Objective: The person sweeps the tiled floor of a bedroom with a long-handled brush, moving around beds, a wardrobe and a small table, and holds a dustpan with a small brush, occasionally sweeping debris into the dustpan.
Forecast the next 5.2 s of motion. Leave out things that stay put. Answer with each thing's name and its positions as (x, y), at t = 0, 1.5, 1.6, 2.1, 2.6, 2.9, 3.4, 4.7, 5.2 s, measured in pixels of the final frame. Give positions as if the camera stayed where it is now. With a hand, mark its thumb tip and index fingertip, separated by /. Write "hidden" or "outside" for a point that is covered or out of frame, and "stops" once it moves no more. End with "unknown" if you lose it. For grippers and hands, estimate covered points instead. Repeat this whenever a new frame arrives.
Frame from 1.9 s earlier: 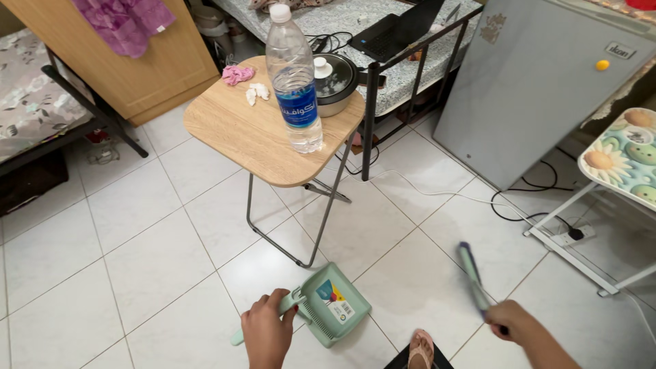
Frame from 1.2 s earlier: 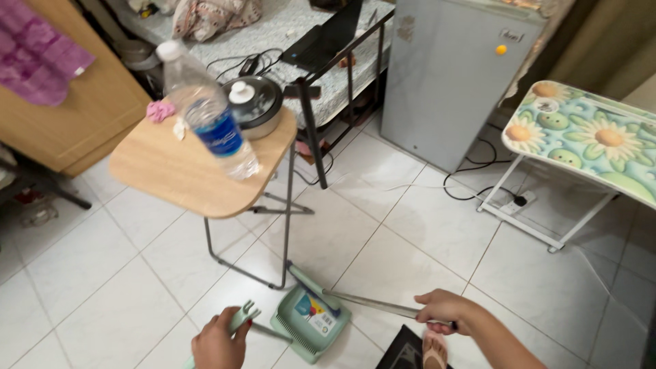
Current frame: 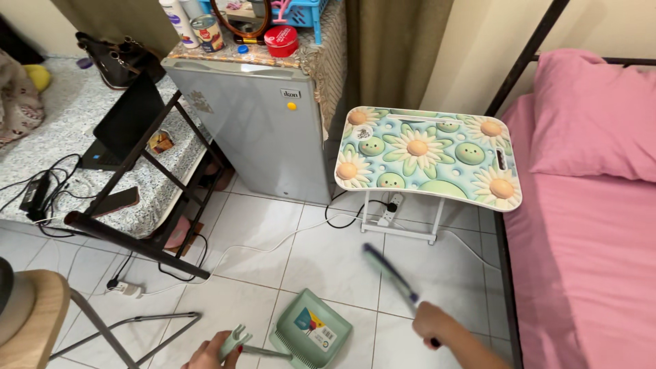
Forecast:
mint green long-handled dustpan: (309, 331) outside outside outside outside outside outside hidden hidden
long-handled green and blue broom: (395, 280) (293, 357) outside outside outside outside outside outside outside
left hand: (236, 351)/(231, 331) outside outside outside outside outside unknown
right hand: (419, 326)/(419, 330) (346, 367)/(349, 368) outside/(340, 367) outside outside outside outside outside outside

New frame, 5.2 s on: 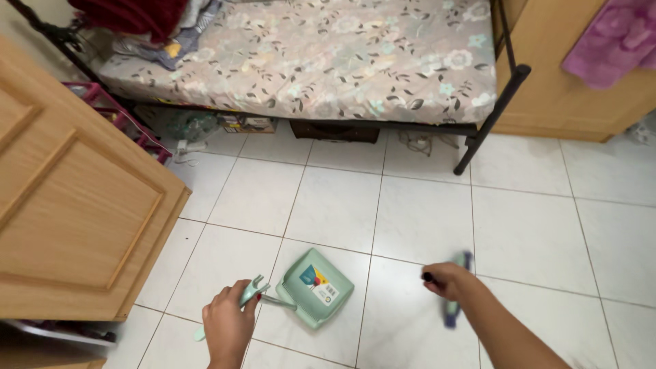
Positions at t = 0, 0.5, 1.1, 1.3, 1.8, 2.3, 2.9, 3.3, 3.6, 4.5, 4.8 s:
mint green long-handled dustpan: (313, 289) (302, 269) (307, 246) (312, 230) (314, 191) (310, 180) (296, 177) (252, 199) (215, 221) (168, 249) (162, 250)
long-handled green and blue broom: (454, 297) (356, 249) (407, 224) (446, 215) (432, 162) (347, 164) (372, 147) (362, 148) (296, 160) (220, 164) (234, 140)
left hand: (255, 298)/(251, 287) (246, 264)/(242, 252) (245, 226)/(241, 215) (248, 215)/(245, 202) (255, 198)/(252, 187) (257, 183)/(252, 173) (242, 190)/(236, 182) (184, 224)/(174, 217) (149, 251)/(138, 243) (99, 299)/(83, 298) (105, 305)/(87, 307)
right hand: (418, 275)/(424, 277) (365, 297)/(371, 295) (445, 254)/(449, 261) (451, 255)/(448, 258) (435, 189)/(437, 198) (382, 193)/(381, 194) (414, 168)/(417, 176) (372, 170)/(375, 175) (312, 184)/(318, 185) (263, 158)/(267, 161) (254, 156)/(257, 152)

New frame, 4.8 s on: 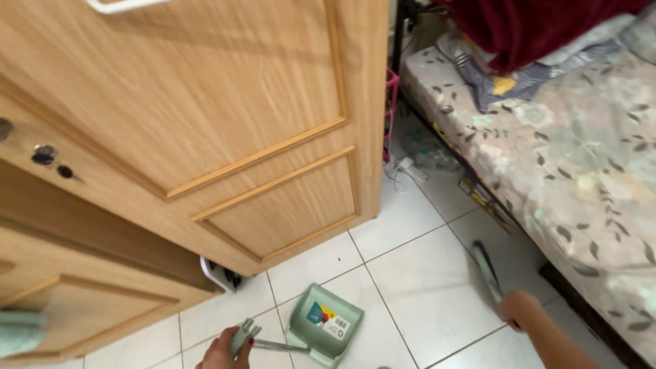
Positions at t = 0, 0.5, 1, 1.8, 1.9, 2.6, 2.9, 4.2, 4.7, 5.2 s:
mint green long-handled dustpan: (323, 325) (319, 325) (309, 333) outside outside outside outside outside outside (335, 317)
long-handled green and blue broom: (489, 275) (376, 262) (362, 276) (338, 282) (315, 293) outside (269, 341) outside (326, 332) (435, 245)
left hand: (249, 344)/(238, 330) (257, 338)/(248, 329) (253, 345)/(244, 336) outside outside outside outside outside outside (273, 347)/(263, 328)
right hand: (499, 322)/(509, 326) (418, 294)/(419, 289) (442, 277)/(445, 280) (367, 306)/(370, 313) (349, 318)/(354, 324) outside/(302, 368) (334, 321)/(342, 324) outside (395, 343)/(399, 349) (481, 254)/(487, 258)

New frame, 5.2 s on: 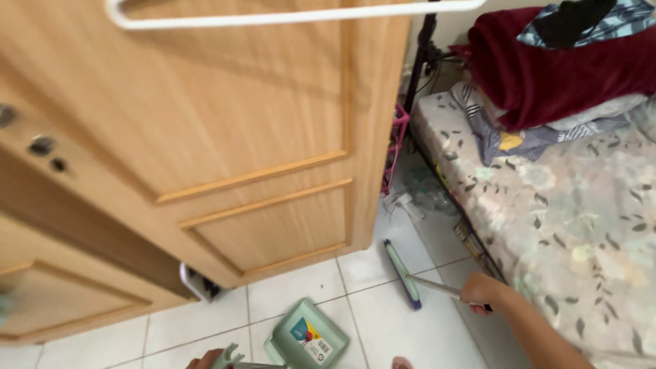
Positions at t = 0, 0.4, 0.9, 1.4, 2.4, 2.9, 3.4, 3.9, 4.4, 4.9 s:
mint green long-handled dustpan: (306, 339) (353, 312) (366, 304) (371, 304) (361, 321) (378, 342) (399, 366) outside outside outside
long-handled green and blue broom: (418, 281) (422, 228) (411, 234) (442, 251) (397, 319) (534, 360) (499, 361) (484, 368) outside outside
left hand: (238, 360)/(231, 339) (291, 339)/(284, 320) (314, 332)/(306, 313) (320, 311)/(313, 297) (321, 295)/(315, 279) (320, 324)/(321, 306) (344, 335)/(347, 316) (350, 326)/(349, 309) (355, 327)/(355, 311) (356, 331)/(357, 312)
right hand: (462, 298)/(467, 303) (466, 255)/(470, 260) (450, 263)/(449, 259) (525, 257)/(516, 259) (472, 362)/(465, 353) outside outside outside outside outside

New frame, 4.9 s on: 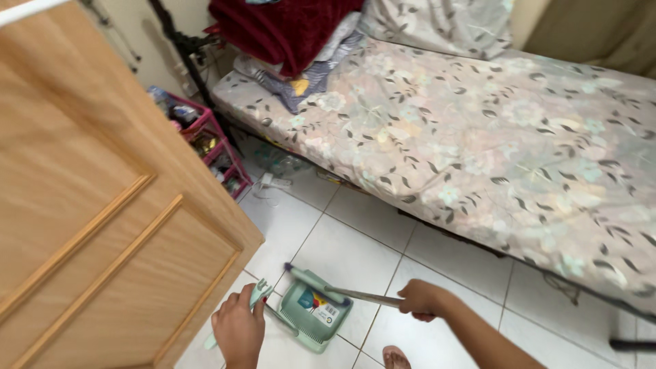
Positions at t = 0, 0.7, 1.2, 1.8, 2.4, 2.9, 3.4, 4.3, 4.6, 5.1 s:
mint green long-handled dustpan: (311, 313) (356, 301) (405, 309) (403, 318) (402, 328) (406, 333) (483, 337) outside outside outside
long-handled green and blue broom: (340, 291) (562, 341) outside (454, 311) (497, 318) (443, 341) outside outside outside outside
left hand: (261, 302)/(252, 287) (300, 284)/(302, 265) (327, 288)/(328, 268) (335, 294)/(332, 275) (352, 300)/(349, 282) (367, 286)/(365, 268) (448, 275)/(455, 255) (614, 336)/(629, 322) outside outside
right hand: (406, 310)/(402, 301) outside outside (510, 366)/(502, 367) outside outside outside outside outside outside

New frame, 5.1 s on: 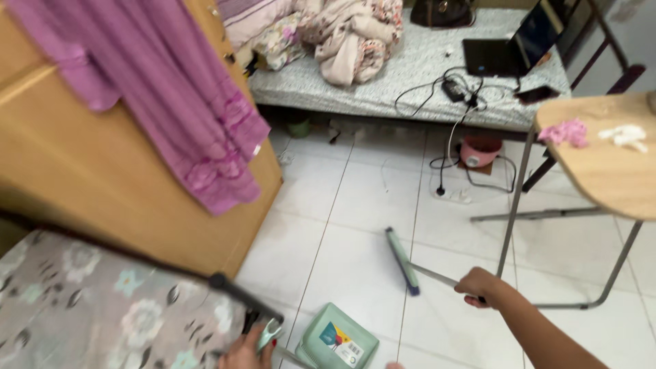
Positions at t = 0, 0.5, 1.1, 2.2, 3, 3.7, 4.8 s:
mint green long-handled dustpan: (336, 343) (352, 257) (322, 231) (301, 192) (301, 192) (329, 278) (350, 318)
long-handled green and blue broom: (414, 266) (465, 230) (351, 222) (334, 136) (312, 170) (284, 216) (326, 279)
left hand: (270, 346)/(264, 325) (286, 266)/(278, 248) (274, 236)/(268, 222) (277, 220)/(264, 216) (284, 220)/(272, 218) (331, 344)/(312, 352) outside
right hand: (456, 290)/(461, 294) (476, 253)/(480, 257) (395, 229)/(400, 228) (356, 142)/(358, 146) (353, 138)/(353, 143) (316, 204)/(317, 205) (315, 212)/(317, 209)

